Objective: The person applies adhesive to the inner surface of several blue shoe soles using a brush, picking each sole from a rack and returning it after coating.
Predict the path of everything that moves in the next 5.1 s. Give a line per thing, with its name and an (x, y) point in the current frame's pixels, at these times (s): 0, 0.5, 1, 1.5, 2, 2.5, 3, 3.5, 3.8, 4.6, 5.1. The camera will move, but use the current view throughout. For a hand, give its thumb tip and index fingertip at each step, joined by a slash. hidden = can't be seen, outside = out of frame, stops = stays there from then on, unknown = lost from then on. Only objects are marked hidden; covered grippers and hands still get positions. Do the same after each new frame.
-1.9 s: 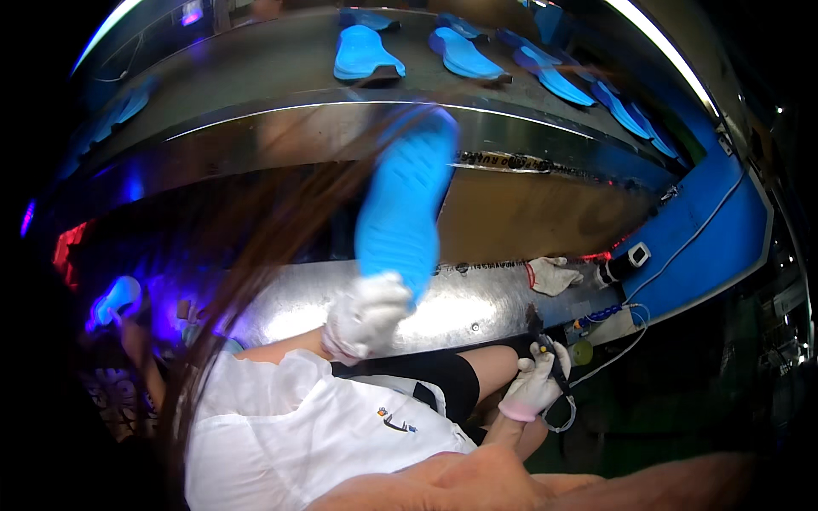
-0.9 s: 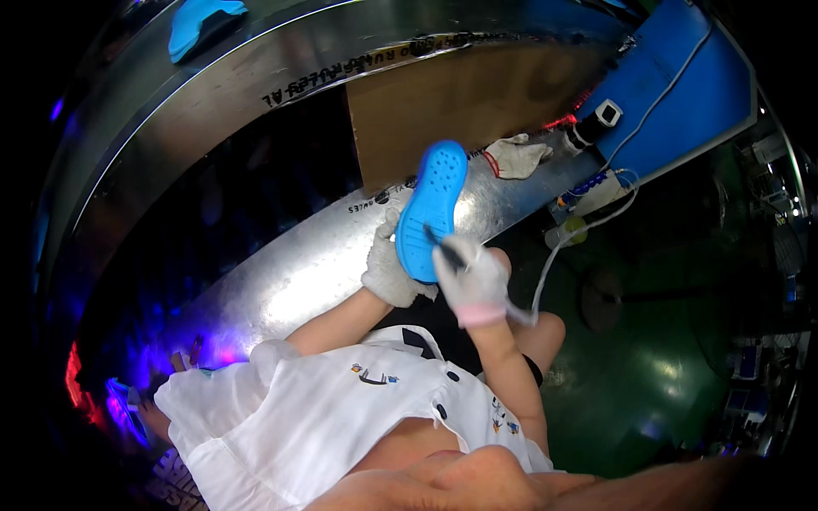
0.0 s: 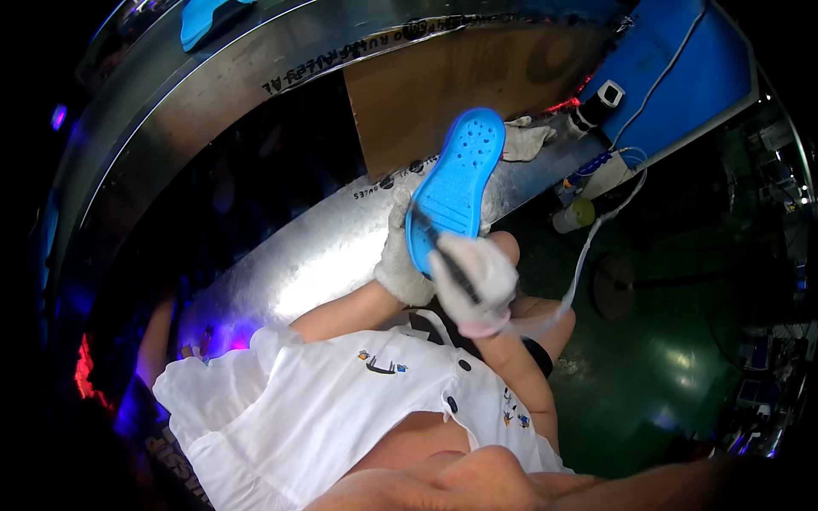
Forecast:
blue shoe sole: (455, 189) (456, 178) (463, 195) (467, 228) (466, 206) (451, 185) (205, 36) (137, 71) stops
blue shoe sole: hidden hidden hidden hidden hidden hidden hidden hidden (47, 239) (423, 190) (430, 205)
black glue brush with tube: (447, 258) (490, 243) (443, 279) (436, 291) (458, 274) (495, 289) (483, 263) (450, 245) (441, 247) (557, 239) (531, 249)
left hand: (388, 194)/(455, 188) (380, 171)/(458, 171) (395, 154)/(455, 175) (439, 164)/(454, 199) (423, 157)/(450, 168) (415, 129)/(438, 165) (97, 129)/(207, 39) unknown
right hand: (445, 250)/(450, 239) (467, 246)/(476, 236) (436, 281)/(435, 264) (439, 285)/(433, 270) (459, 276)/(453, 262) (487, 267)/(485, 251) (464, 278)/(478, 261) (451, 262)/(453, 239) (440, 261)/(439, 240) (552, 240)/(554, 227) (532, 241)/(529, 234)

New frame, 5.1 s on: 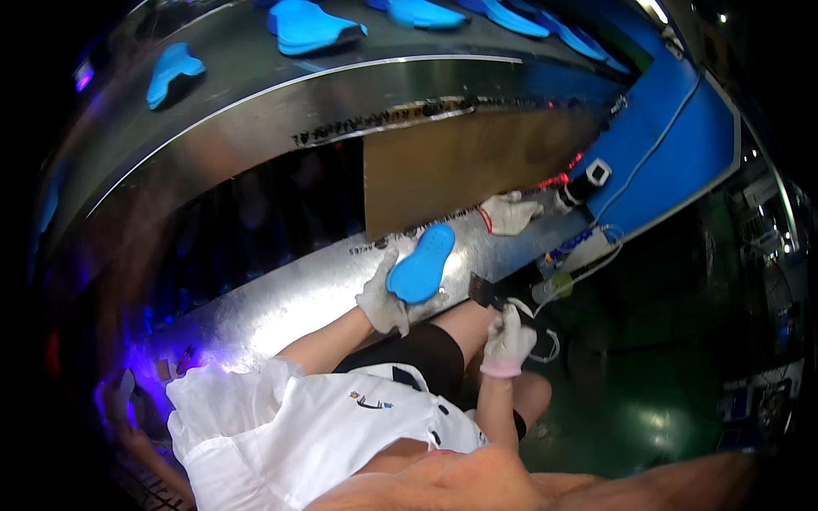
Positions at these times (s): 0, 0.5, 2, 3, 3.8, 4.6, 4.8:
blue shoe sole: (422, 263) (434, 253) (470, 288) (454, 276) (435, 249) (188, 22) (188, 22)
black glue brush with tube: (509, 310) (462, 315) (449, 330) (475, 335) (460, 335) (460, 317) (457, 316)
left hand: (388, 251)/(430, 276) (397, 252)/(444, 262) (444, 245)/(461, 272) (423, 244)/(441, 244) (388, 234)/(444, 243) (65, 184)/(58, 178) (64, 175)/(57, 178)
right hand: (510, 304)/(508, 298) (448, 302)/(457, 296) (435, 339)/(437, 325) (468, 339)/(470, 325) (440, 329)/(450, 320) (449, 326)/(460, 309) (446, 327)/(455, 310)

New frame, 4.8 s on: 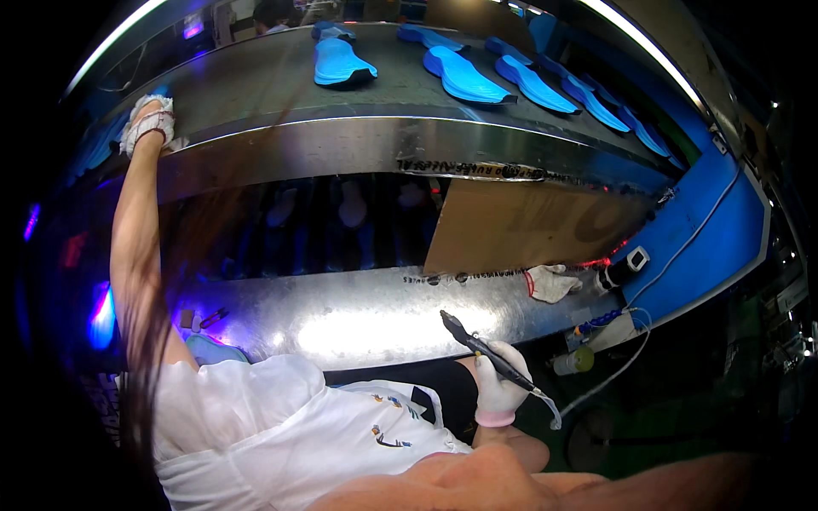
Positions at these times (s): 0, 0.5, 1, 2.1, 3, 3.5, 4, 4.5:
blue shoe sole: (156, 102) (242, 56) (455, 326) (499, 314) (488, 303) (495, 303) (501, 341) (498, 326)
black glue brush with tube: (487, 351) (514, 351) (545, 362) (527, 330) (511, 346) (464, 364) (463, 381) (482, 371)
left hand: (166, 102)/(157, 101) (238, 81)/(231, 69) (440, 359)/(443, 342) (448, 304)/(490, 337) (425, 291)/(490, 322) (442, 272)/(495, 305) (487, 279)/(498, 307) (489, 269)/(492, 296)
right hand: (474, 359)/(487, 345) (511, 355)/(519, 345) (551, 367)/(556, 359) (510, 323)/(521, 318) (486, 342)/(497, 335) (453, 360)/(464, 350) (456, 379)/(461, 366) (480, 380)/(481, 365)

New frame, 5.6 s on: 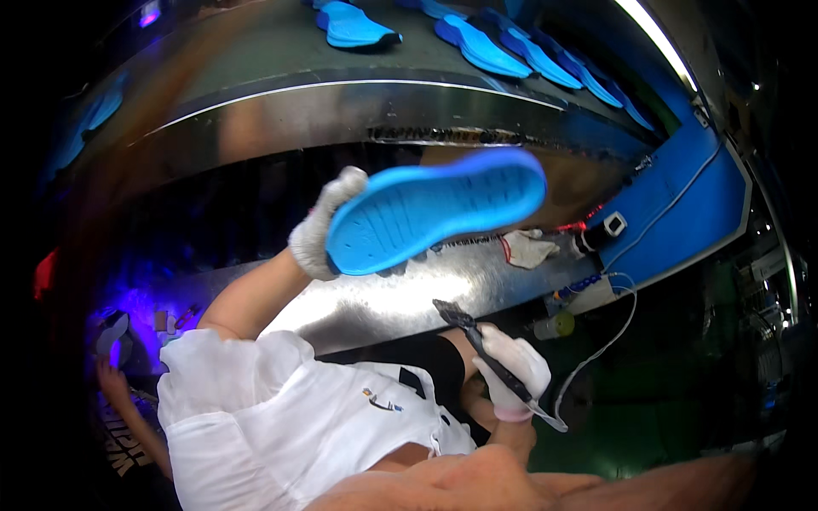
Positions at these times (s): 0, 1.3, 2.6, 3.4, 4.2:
blue shoe sole: (435, 210) (260, 36) stops
blue shoe sole: hidden (123, 76) (430, 288) (447, 269) (461, 282)
black glue brush with tube: (483, 349) (470, 323) (517, 335) (467, 328) (460, 333)
left hand: (354, 163)/(407, 192) (135, 77)/(128, 73) (411, 310)/(412, 306) (421, 261)/(464, 282) (422, 276)/(475, 300)
right hand: (472, 357)/(485, 342) (461, 327)/(471, 315) (522, 339)/(526, 332) (460, 317)/(472, 311) (459, 325)/(469, 317)

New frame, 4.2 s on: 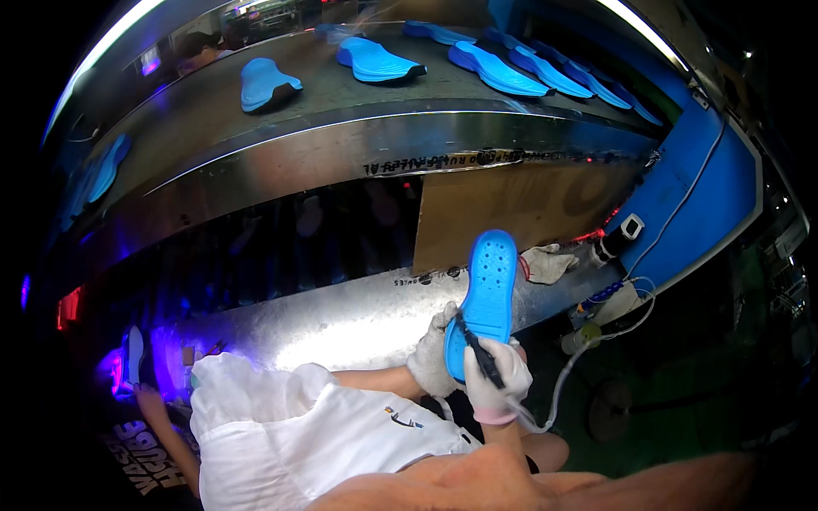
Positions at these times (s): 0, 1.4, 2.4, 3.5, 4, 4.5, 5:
blue shoe sole: (483, 304) (486, 303) (488, 308) (357, 102) (266, 46) stops
blue shoe sole: hidden hidden hidden hidden hidden (114, 151) (380, 203)
black glue brush with tube: (482, 355) (465, 368) (501, 361) (532, 358) (512, 352) (512, 351) (544, 352)
left hand: (441, 301)/(496, 321) (467, 261)/(495, 295) (469, 280)/(493, 279) (292, 74)/(403, 85) (134, 133)/(118, 134) (129, 150)/(121, 155) (382, 321)/(388, 312)
right hand: (481, 347)/(489, 338) (463, 366)/(466, 353) (490, 370)/(492, 355) (522, 372)/(541, 354) (500, 364)/(509, 345) (507, 359)/(517, 344) (539, 352)/(548, 343)

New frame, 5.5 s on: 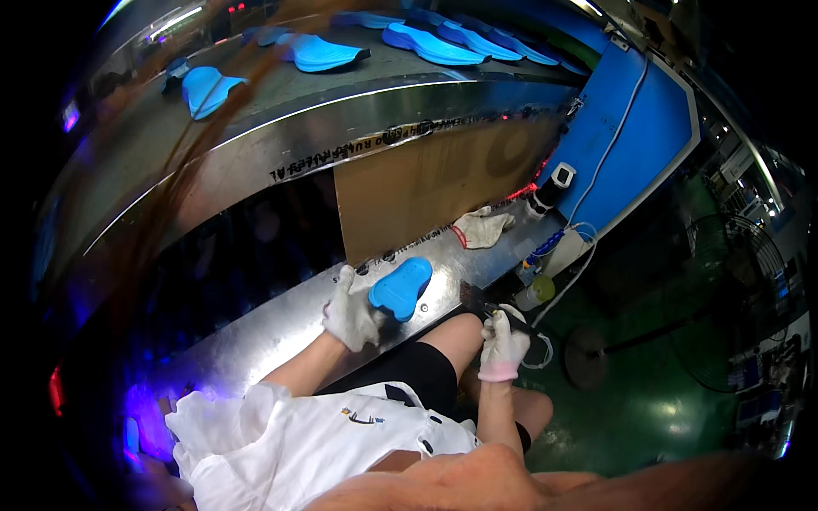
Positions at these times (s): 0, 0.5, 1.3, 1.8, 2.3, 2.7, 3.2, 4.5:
blue shoe sole: (401, 287) (429, 294) (438, 283) (429, 273) (439, 283) (448, 296) (441, 295) (277, 181)
black glue brush with tube: (496, 314) (474, 283) (434, 329) (461, 309) (425, 351) (434, 336) (457, 336) (473, 334)
left hand: (351, 272)/(386, 284) (390, 288)/(436, 304) (379, 295)/(437, 297) (363, 280)/(424, 280) (387, 251)/(431, 274) (415, 255)/(436, 274) (419, 251)/(427, 279) (186, 193)/(301, 185)
right hand: (497, 311)/(501, 306) (462, 283)/(468, 281) (435, 314)/(442, 302) (437, 313)/(446, 304) (419, 351)/(418, 338) (427, 344)/(425, 329) (441, 345)/(437, 332) (453, 343)/(466, 328)

